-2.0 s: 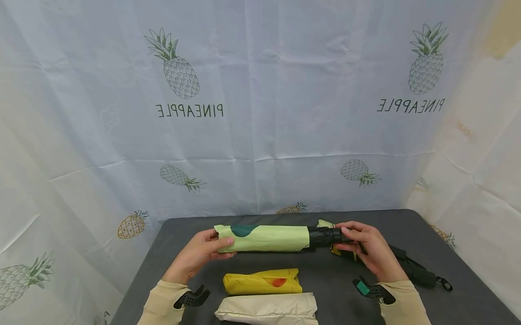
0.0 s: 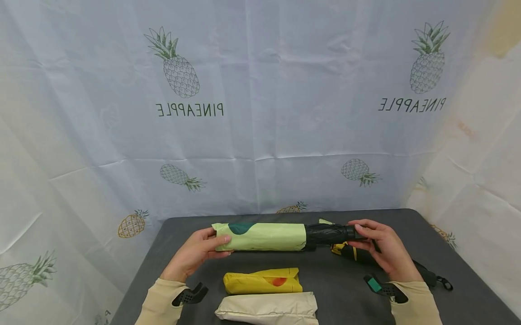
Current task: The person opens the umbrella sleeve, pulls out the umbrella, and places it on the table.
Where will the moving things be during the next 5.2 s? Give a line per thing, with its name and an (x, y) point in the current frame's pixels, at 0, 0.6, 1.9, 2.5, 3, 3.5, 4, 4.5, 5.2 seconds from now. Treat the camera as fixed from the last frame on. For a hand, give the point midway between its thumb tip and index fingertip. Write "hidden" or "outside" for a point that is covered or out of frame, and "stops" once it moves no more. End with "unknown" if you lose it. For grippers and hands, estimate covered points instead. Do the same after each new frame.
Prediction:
light green umbrella sleeve with teal patch: (259, 237) (259, 237) (251, 256) (253, 260) (260, 259) stops
black folded umbrella with light green tip: (317, 235) (316, 234) (380, 265) (398, 278) (395, 279) (393, 283) stops
light green umbrella sleeve with leaf print: hidden hidden (268, 239) (268, 239) (268, 239) (268, 239) (268, 238) (268, 239) (264, 227)
black folded umbrella with striped green leaf-print tip: hidden hidden (309, 242) (309, 242) (309, 242) (309, 242) (309, 242) (307, 239) (311, 224)
left hand: (228, 238) (227, 238) (223, 255) (218, 261) (223, 260) (222, 242) (234, 243) (235, 245) (228, 233)
right hand: (355, 226) (359, 225) (431, 265) (442, 282) (438, 299) (406, 257) (313, 238) (304, 246) (306, 229)

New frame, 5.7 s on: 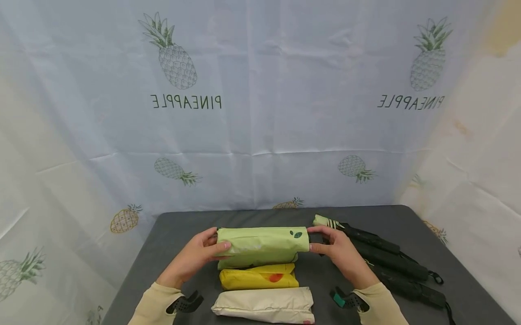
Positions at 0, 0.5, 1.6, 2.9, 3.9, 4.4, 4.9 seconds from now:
left hand: (226, 238) (226, 239) (225, 237) (220, 236) (217, 235) stops
right hand: (308, 240) (310, 239) (316, 236) (328, 230) (334, 227) stops

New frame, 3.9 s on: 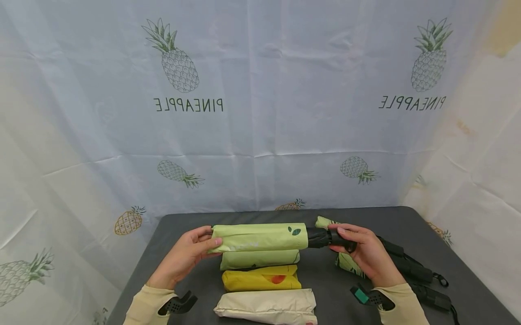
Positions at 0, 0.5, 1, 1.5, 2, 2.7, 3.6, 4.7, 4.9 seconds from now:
light green umbrella sleeve with leaf print: (260, 237) (260, 237) (259, 237) (257, 236) (257, 237) (255, 237) (250, 236) (246, 235) (245, 236)
left hand: (219, 237) (218, 237) (218, 238) (215, 237) (214, 237) (214, 240) (208, 239) stops
right hand: (336, 229) (338, 228) (339, 228) (342, 227) (344, 227) (346, 227) (352, 227) (358, 227) (367, 233)

